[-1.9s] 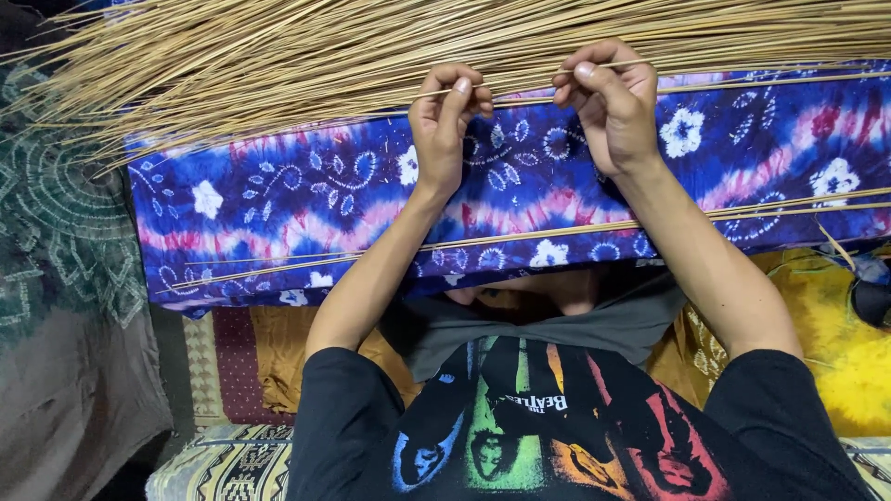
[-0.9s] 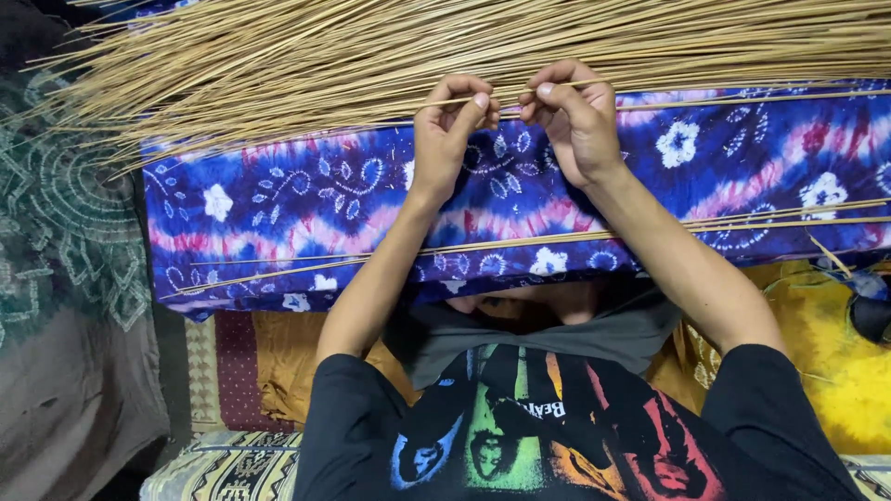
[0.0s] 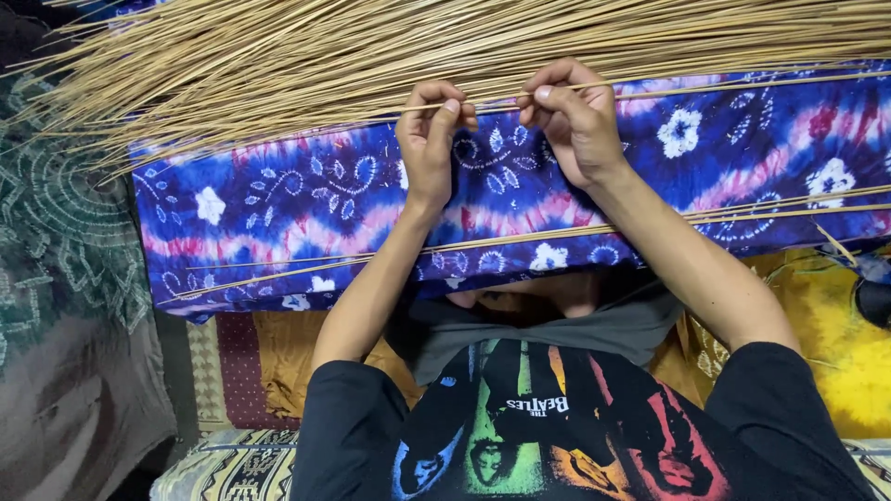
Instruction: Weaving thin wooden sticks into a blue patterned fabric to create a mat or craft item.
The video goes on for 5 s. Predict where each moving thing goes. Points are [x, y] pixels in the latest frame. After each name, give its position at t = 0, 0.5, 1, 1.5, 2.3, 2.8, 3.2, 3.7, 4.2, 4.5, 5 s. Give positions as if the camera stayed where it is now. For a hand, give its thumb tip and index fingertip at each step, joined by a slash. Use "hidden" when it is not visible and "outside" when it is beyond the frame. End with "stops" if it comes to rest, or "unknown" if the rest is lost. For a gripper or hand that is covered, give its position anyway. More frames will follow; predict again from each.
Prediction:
left hand: [455, 100]/[461, 99] [451, 107]/[458, 106] [453, 110]/[458, 106] [481, 115]/[487, 109] [481, 109]/[489, 106] [469, 105]/[478, 102] [472, 107]/[481, 102] [481, 112]/[488, 106] [475, 110]/[482, 105] [478, 111]/[484, 106] [465, 112]/[472, 107]

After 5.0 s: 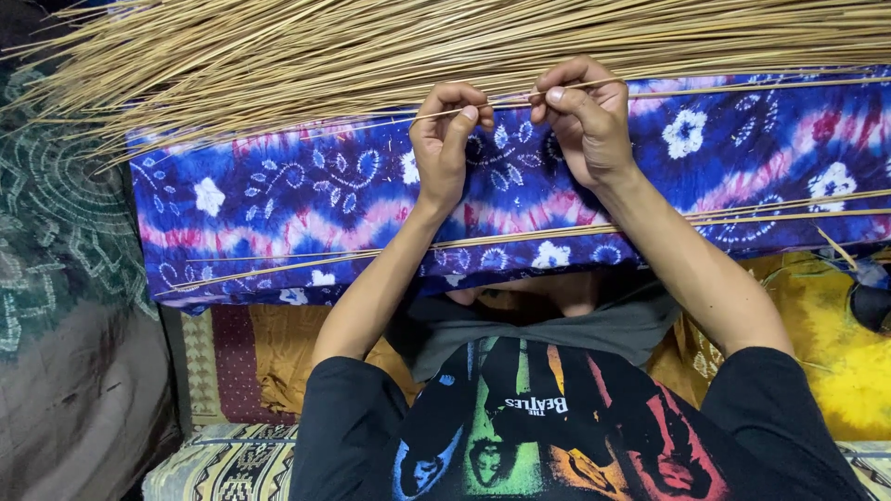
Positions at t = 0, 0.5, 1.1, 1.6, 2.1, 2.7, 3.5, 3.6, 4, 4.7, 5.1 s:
left hand: [473, 106]/[480, 102] [489, 111]/[497, 105] [479, 105]/[489, 99] [482, 105]/[491, 98] [485, 106]/[492, 103] [469, 101]/[477, 102] [464, 100]/[477, 102] [459, 100]/[476, 103] [453, 102]/[478, 103] [491, 108]/[493, 99] [490, 107]/[490, 99]
right hand: [546, 93]/[545, 87] [531, 106]/[531, 98] [535, 98]/[534, 87] [530, 97]/[527, 88] [527, 99]/[524, 92] stops

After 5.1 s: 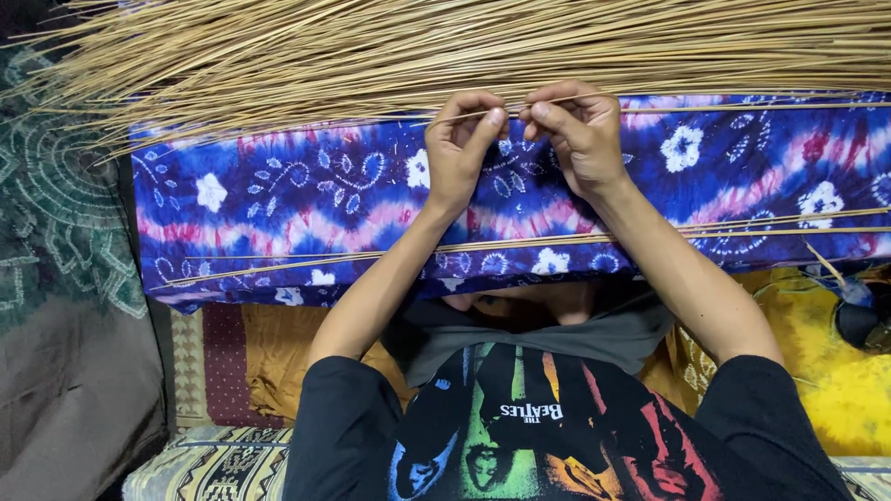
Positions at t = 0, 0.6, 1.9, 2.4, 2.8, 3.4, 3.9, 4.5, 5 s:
left hand: [500, 112]/[500, 104] [502, 114]/[501, 106] [486, 108]/[486, 104] [483, 109]/[484, 104] [487, 111]/[488, 103] [480, 108]/[480, 103] [485, 109]/[485, 105] [483, 109]/[486, 104] [473, 104]/[474, 100]
right hand: [531, 108]/[532, 98] [535, 105]/[531, 98] [541, 102]/[535, 93] [545, 100]/[539, 93] [546, 102]/[538, 94] [551, 99]/[544, 93] [547, 100]/[543, 93] [538, 102]/[535, 94] [550, 94]/[545, 86]

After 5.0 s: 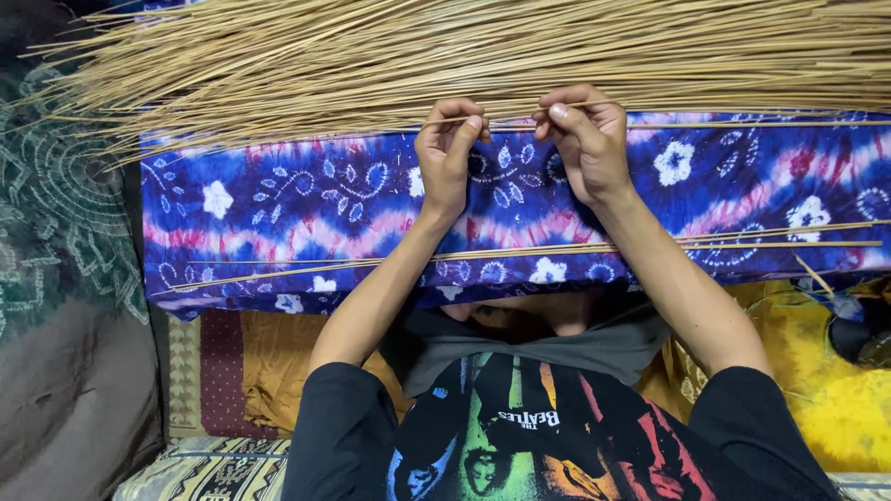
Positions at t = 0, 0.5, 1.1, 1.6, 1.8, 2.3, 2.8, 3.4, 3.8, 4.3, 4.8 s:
left hand: [477, 118]/[478, 113] [485, 120]/[488, 112] [477, 119]/[479, 112] [493, 108]/[495, 99] [491, 105]/[493, 97] [488, 113]/[489, 104] [492, 119]/[492, 111] [483, 114]/[485, 106] [488, 116]/[489, 107] stops
right hand: [550, 109]/[546, 102] [550, 109]/[543, 100] [562, 101]/[549, 98] [573, 96]/[561, 89] [569, 98]/[561, 90] [546, 113]/[541, 99] [555, 111]/[550, 99] [556, 106]/[552, 94] [552, 106]/[548, 94] stops

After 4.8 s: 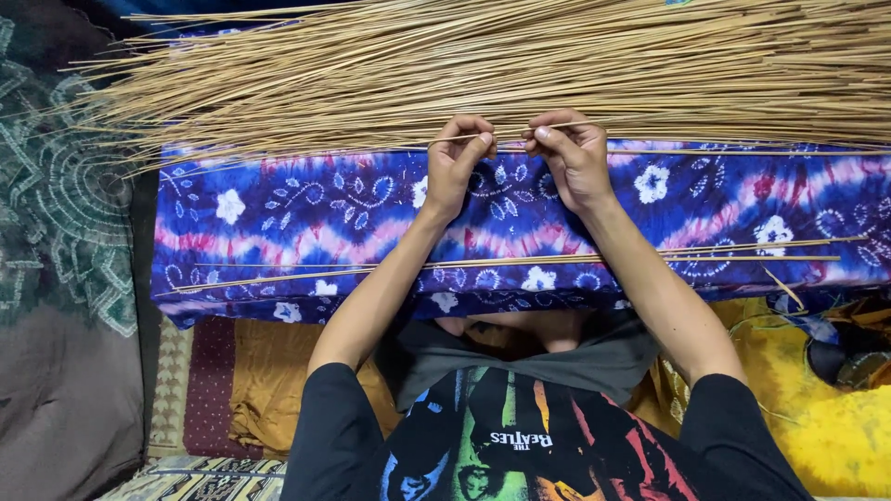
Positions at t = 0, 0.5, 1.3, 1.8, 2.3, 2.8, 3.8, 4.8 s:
thin wooden stick: [522, 129] [519, 127] [515, 128] [510, 124] [503, 119] [503, 120] [499, 117] [498, 126]
left hand: [488, 132]/[489, 124] [484, 130]/[485, 124] [484, 130]/[486, 124] [478, 128]/[479, 122] [465, 122]/[466, 117] [469, 124]/[470, 119] [464, 121]/[465, 116] [478, 127]/[479, 122]
right hand: [539, 129]/[536, 118] [542, 127]/[539, 117] [544, 127]/[540, 117] [553, 121]/[549, 113] [563, 114]/[560, 108] [566, 113]/[563, 106] [596, 101]/[586, 99] [557, 117]/[545, 111]

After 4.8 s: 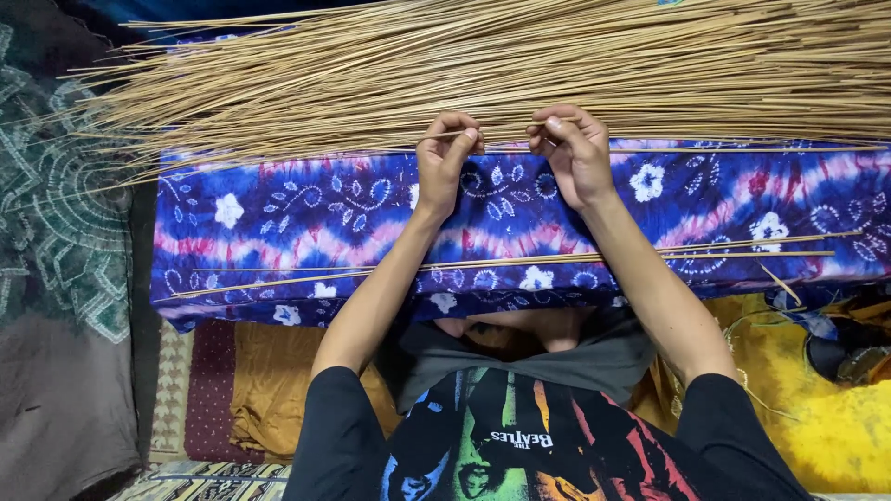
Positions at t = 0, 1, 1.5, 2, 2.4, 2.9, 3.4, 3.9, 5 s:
thin wooden stick: [494, 127] [486, 123] [486, 127] [475, 128] [442, 133] [426, 137] [430, 137] [433, 143] [455, 130]
right hand: [552, 118]/[541, 112] [560, 116]/[555, 109] [546, 123]/[542, 113] [554, 115]/[562, 107] [557, 124]/[555, 125] [572, 109]/[564, 131] [556, 117]/[556, 118] [570, 122]/[569, 124] [551, 120]/[551, 108]

